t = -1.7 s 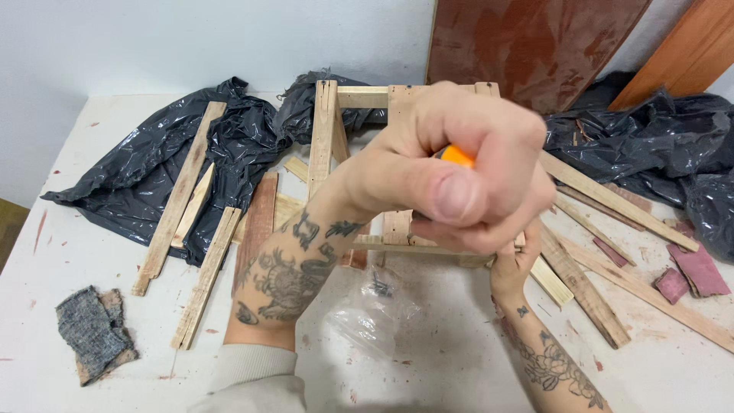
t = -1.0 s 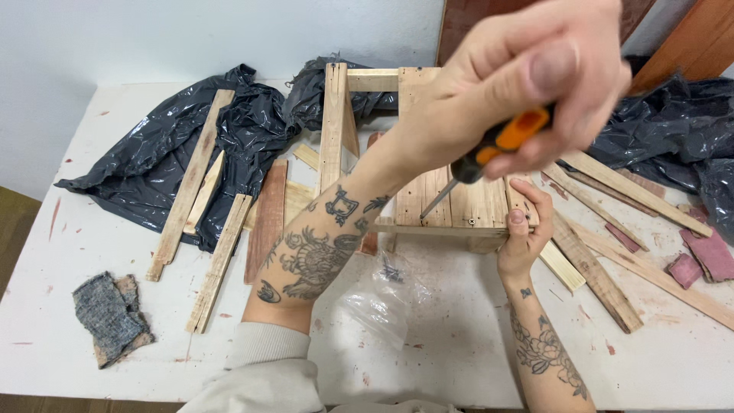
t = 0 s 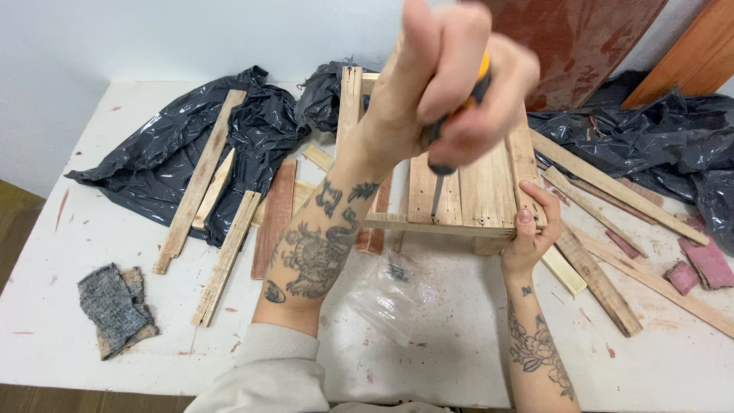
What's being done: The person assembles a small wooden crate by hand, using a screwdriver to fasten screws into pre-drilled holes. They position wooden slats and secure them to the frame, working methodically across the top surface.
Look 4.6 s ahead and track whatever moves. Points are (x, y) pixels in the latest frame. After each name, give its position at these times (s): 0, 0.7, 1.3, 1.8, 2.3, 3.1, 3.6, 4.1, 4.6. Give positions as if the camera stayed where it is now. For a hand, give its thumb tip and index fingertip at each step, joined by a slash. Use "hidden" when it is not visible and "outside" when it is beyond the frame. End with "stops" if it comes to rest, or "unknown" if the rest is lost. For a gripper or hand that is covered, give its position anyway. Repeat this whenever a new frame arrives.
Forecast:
black and orange screwdriver: (445, 158) (454, 137) (483, 154) (495, 134) (437, 116) (451, 127) (466, 125) (466, 132) (480, 112)
left hand: (421, 22)/(433, 113) (431, 90)/(424, 155) (469, 30)/(470, 116) (473, 40)/(459, 124) (439, 3)/(437, 41) (400, 70)/(412, 159) (489, 21)/(485, 61) (494, 25)/(491, 40) (494, 13)/(511, 38)
right hand: (526, 210)/(524, 186) (526, 210)/(522, 187) (523, 211)/(522, 187) (524, 214)/(523, 187) (428, 270)/(437, 259) (424, 233)/(424, 226) stops

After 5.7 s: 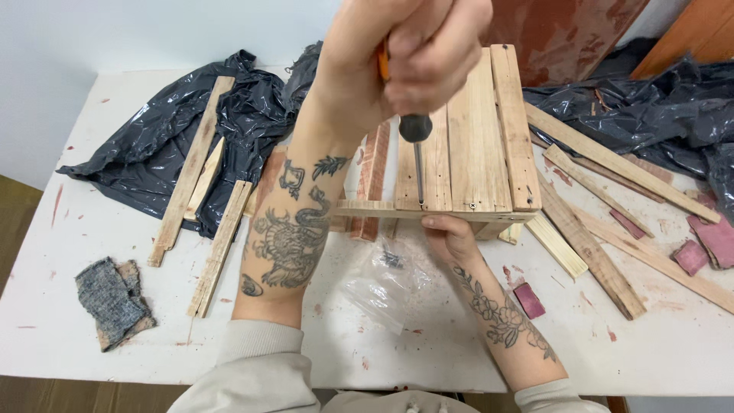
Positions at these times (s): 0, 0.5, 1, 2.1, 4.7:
black and orange screwdriver: (414, 124) (433, 128) (439, 120) (446, 91) hidden
left hand: outside/(403, 54) (461, 11)/(468, 66) outside/(462, 56) outside/(496, 13) unknown

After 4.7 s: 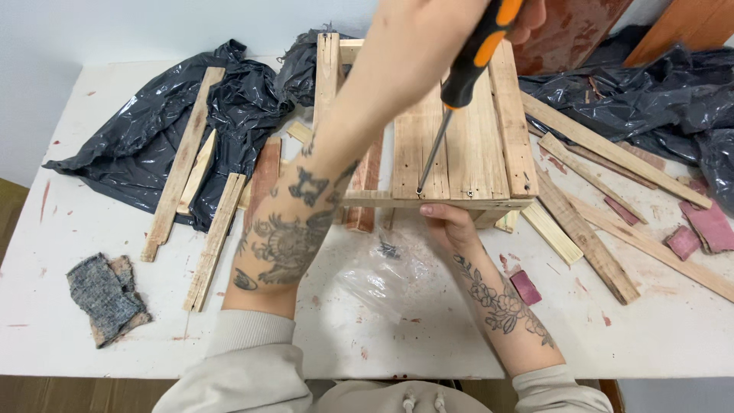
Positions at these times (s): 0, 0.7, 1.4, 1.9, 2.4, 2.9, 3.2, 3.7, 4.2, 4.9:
black and orange screwdriver: hidden (435, 81) (382, 131) (364, 100) (454, 46) (410, 71) (430, 75) (415, 89) (392, 84) (401, 100)
right hand: (423, 209)/(425, 205) (439, 207)/(430, 200) (433, 208)/(427, 207) (559, 244)/(558, 239) outside outside outside/(498, 5) (482, 39)/(489, 22) outside/(478, 22) (425, 26)/(424, 53)

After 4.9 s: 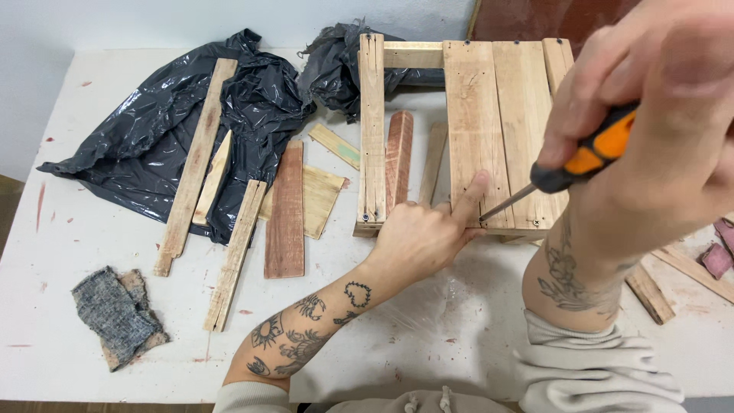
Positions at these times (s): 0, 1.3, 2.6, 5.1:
black and orange screwdriver: (559, 172) (532, 196) (485, 168) (633, 376)
left hand: (482, 234)/(480, 175) (483, 237)/(483, 176) (487, 235)/(477, 186) (335, 307)/(313, 335)
right hand: (621, 91)/(601, 118) outside (523, 76)/(489, 148) (547, 349)/(563, 353)

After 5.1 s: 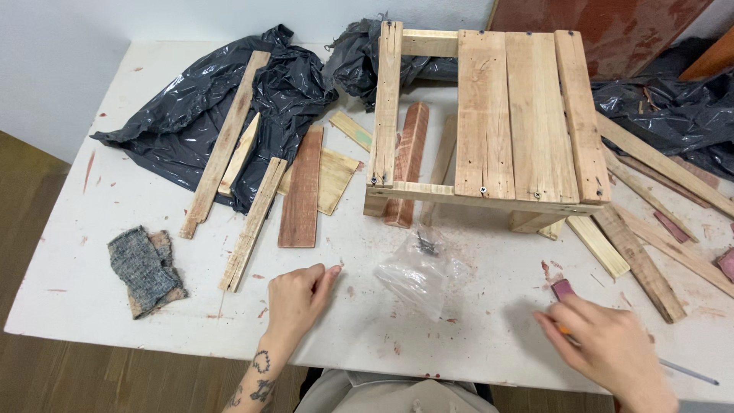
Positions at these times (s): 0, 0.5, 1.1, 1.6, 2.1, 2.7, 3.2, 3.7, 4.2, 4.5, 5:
black and orange screwdriver: (625, 351) (541, 301) (498, 231) (541, 272) hidden hidden hidden (647, 402) (580, 292) (522, 163) (512, 165)
reddish angled wooden slat: (407, 164) (407, 164) (407, 164) (407, 164) (417, 163) (415, 164) (426, 187) (506, 320) (485, 184) (427, 95) (418, 104)
right hand: (541, 324)/(557, 329) (451, 257)/(448, 248) (438, 230)/(417, 224) (448, 241)/(442, 239) (415, 239)/(423, 224) (405, 230)/(416, 188) (434, 260)/(444, 227) (513, 397)/(498, 386) (501, 279)/(495, 277) (457, 155)/(426, 155) (448, 159)/(417, 159)

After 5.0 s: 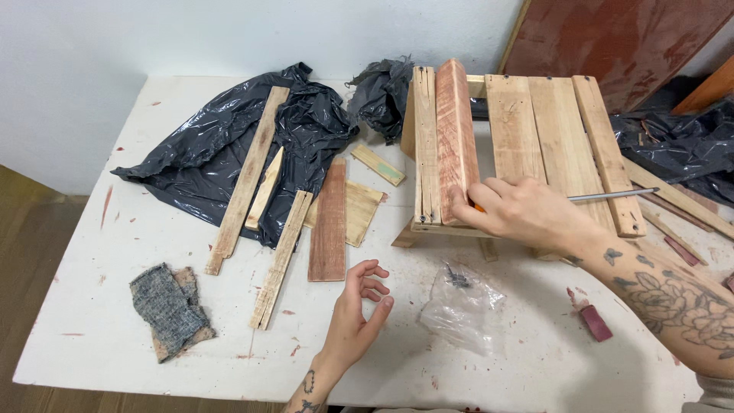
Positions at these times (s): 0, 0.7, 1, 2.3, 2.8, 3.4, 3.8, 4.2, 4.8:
black and orange screwdriver: (556, 201) (628, 235) (682, 337) (596, 300) (628, 311) (641, 338) (643, 309) (593, 306) (604, 311)
reddish angled wooden slat: (458, 142) (454, 144) (454, 144) (454, 144) (454, 144) (460, 145) (460, 143) (464, 146) (442, 157)
left hand: (389, 296)/(376, 265) (417, 253)/(396, 211) (429, 237)/(418, 200) (424, 239)/(425, 193) (432, 236)/(426, 197) (479, 234)/(490, 202) (478, 235)/(481, 209) (477, 237)/(482, 208) (487, 75)/(479, 50)
right hand: (490, 194)/(461, 194) (565, 222)/(514, 204) (627, 306)/(636, 295) (565, 247)/(570, 258) (595, 253)/(613, 245) (659, 295)/(660, 300) (699, 266)/(702, 265) (611, 272)/(631, 271) (546, 268)/(551, 256)

